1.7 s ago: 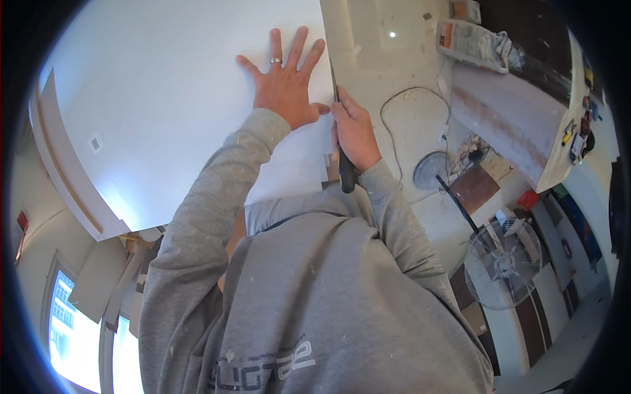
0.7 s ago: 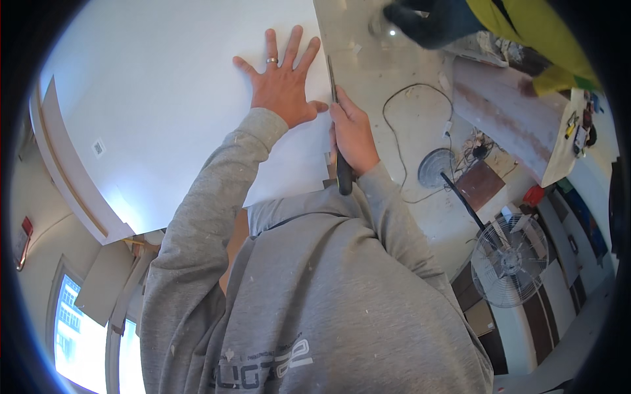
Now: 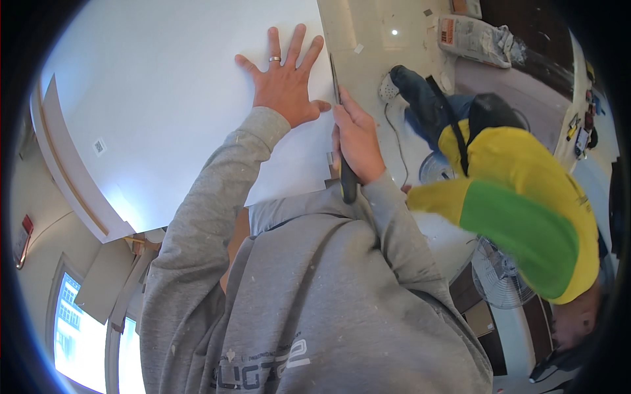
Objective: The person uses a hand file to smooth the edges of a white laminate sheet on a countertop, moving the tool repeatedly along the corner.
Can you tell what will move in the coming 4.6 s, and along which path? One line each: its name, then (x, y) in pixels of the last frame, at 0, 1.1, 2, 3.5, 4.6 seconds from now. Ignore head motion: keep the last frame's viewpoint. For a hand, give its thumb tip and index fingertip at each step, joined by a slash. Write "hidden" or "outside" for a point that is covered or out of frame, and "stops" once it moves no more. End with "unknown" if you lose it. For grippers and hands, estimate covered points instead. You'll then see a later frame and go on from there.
metal hand file with black and yellow handle: (341, 130) (340, 122) (382, 148) (341, 106) (338, 120)
left hand: (320, 100)/(320, 38) (320, 99)/(322, 37) (312, 104)/(310, 52) (322, 116)/(328, 56) unknown
right hand: (337, 104)/(337, 86) (335, 102)/(338, 86) (384, 130)/(372, 116) (338, 91)/(337, 77) (337, 97)/(333, 86)

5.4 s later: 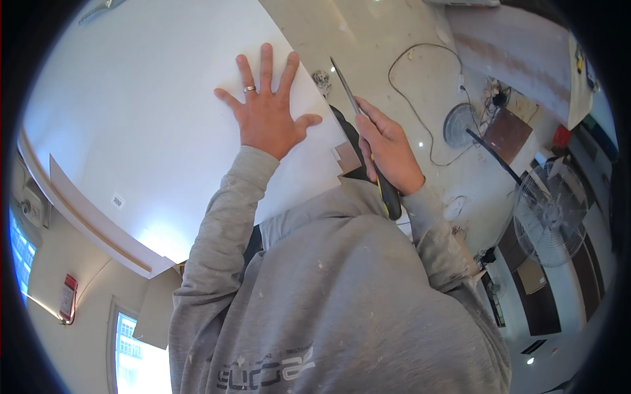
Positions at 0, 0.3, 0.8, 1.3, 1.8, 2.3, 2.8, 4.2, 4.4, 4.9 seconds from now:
metal hand file with black and yellow handle: (367, 136) (379, 138) (357, 128) (363, 114) (355, 124) stops
large white laminate sheet: (170, 113) (170, 113) (173, 118) (156, 138) (167, 105) (164, 111) (165, 113) (160, 106) stops
left hand: (316, 112)/(298, 51) (317, 112)/(298, 52) (203, 147)/(166, 137) (164, 188)/(141, 201) (143, 212)/(135, 226) (142, 218)/(134, 232) (142, 219)/(133, 235) (146, 223)/(136, 235) stops
right hand: (358, 114)/(352, 102) (355, 147)/(367, 128) (333, 137)/(353, 114) (338, 130)/(356, 111) (333, 135)/(353, 113) (333, 136)/(354, 116) (334, 136)/(354, 118) (332, 141)/(352, 121) stops

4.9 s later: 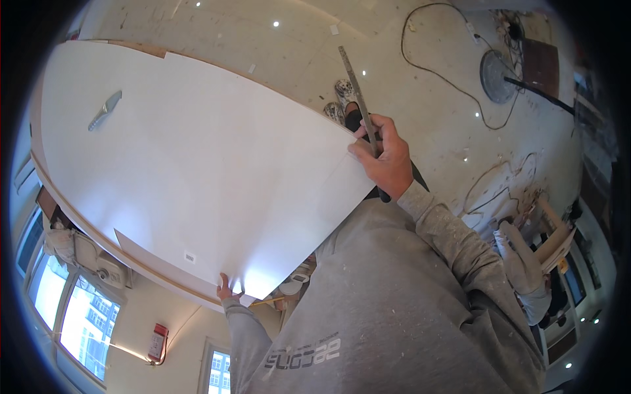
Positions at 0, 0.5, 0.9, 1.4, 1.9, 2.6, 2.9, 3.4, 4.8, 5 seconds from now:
metal hand file with black and yellow handle: (367, 122) (366, 122) (367, 122) (366, 123) (370, 120) (377, 119) (382, 141) (360, 146) (347, 130) (349, 131)
large white laminate sheet: (197, 167) (196, 168) (197, 167) (199, 166) (200, 167) (197, 167) (194, 189) stops
left hand: (222, 269)/(218, 281) (221, 269)/(217, 280) (220, 269)/(216, 279) (218, 267)/(219, 274) (218, 267)/(215, 277) (208, 250)/(190, 253) (302, 149)/(280, 126) (318, 124)/(289, 102) (324, 122)/(301, 99) (326, 123)/(303, 100)
right hand: (352, 146)/(364, 120) (352, 146)/(364, 120) (352, 146)/(365, 119) (352, 147)/(365, 121) (353, 146)/(368, 118) (363, 128)/(373, 106) (373, 129)/(371, 111) (344, 138)/(338, 120) (315, 114)/(313, 99) (321, 116)/(317, 98)

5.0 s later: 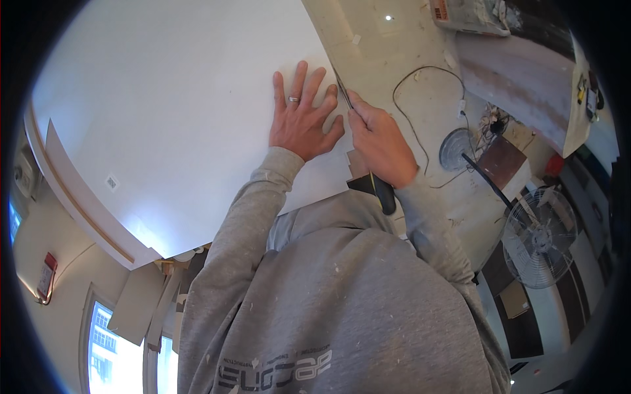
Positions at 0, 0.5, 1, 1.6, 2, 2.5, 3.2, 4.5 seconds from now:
metal hand file with black and yellow handle: (364, 138) (366, 145) (361, 138) (362, 140) (365, 149) (364, 139) (362, 145) (358, 122)
right hand: (354, 113)/(350, 96) (353, 118)/(350, 100) (352, 119)/(350, 103) (354, 118)/(352, 101) (353, 123)/(349, 109) (354, 115)/(350, 100) (351, 116)/(345, 102) (345, 90)/(338, 77)

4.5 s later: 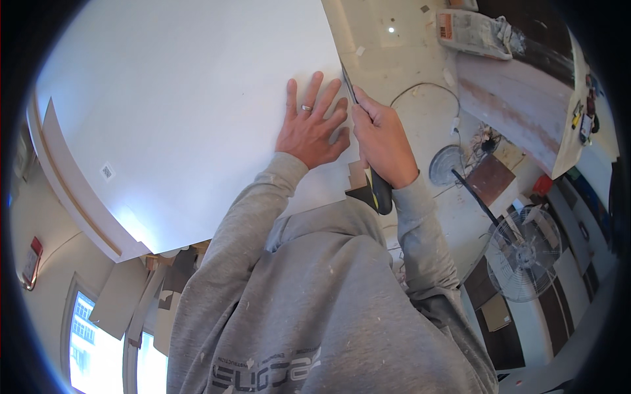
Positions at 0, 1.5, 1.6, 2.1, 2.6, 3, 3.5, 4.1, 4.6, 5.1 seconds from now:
metal hand file with black and yellow handle: (364, 135) (354, 112) (355, 116) (378, 142) (361, 140) (358, 132) (356, 130) (362, 132) (360, 137) (364, 142)
right hand: (356, 103)/(349, 89) (349, 97)/(345, 84) (349, 98)/(347, 85) (377, 125)/(374, 108) (363, 119)/(356, 102) (358, 114)/(348, 101) (355, 109)/(346, 105) (362, 114)/(350, 102) (358, 118)/(351, 104) (359, 118)/(357, 101)

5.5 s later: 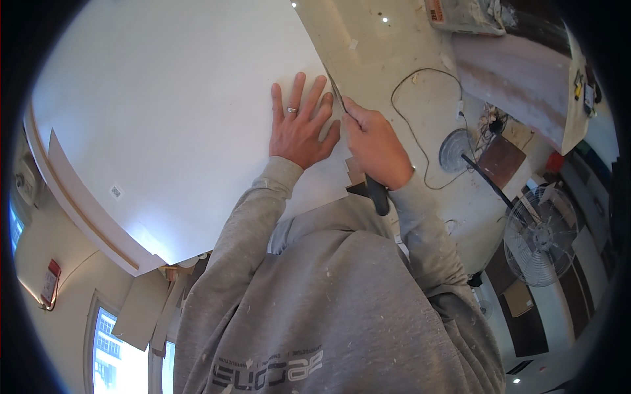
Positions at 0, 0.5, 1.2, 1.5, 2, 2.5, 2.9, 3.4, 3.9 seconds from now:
metal hand file with black and yellow handle: (354, 138) (359, 132) (371, 156) (370, 161) (368, 157) (366, 152) stops
right hand: (347, 118)/(342, 115) (350, 109)/(342, 100) (362, 136)/(357, 117) (358, 135)/(352, 117) (357, 128)/(349, 114) stops

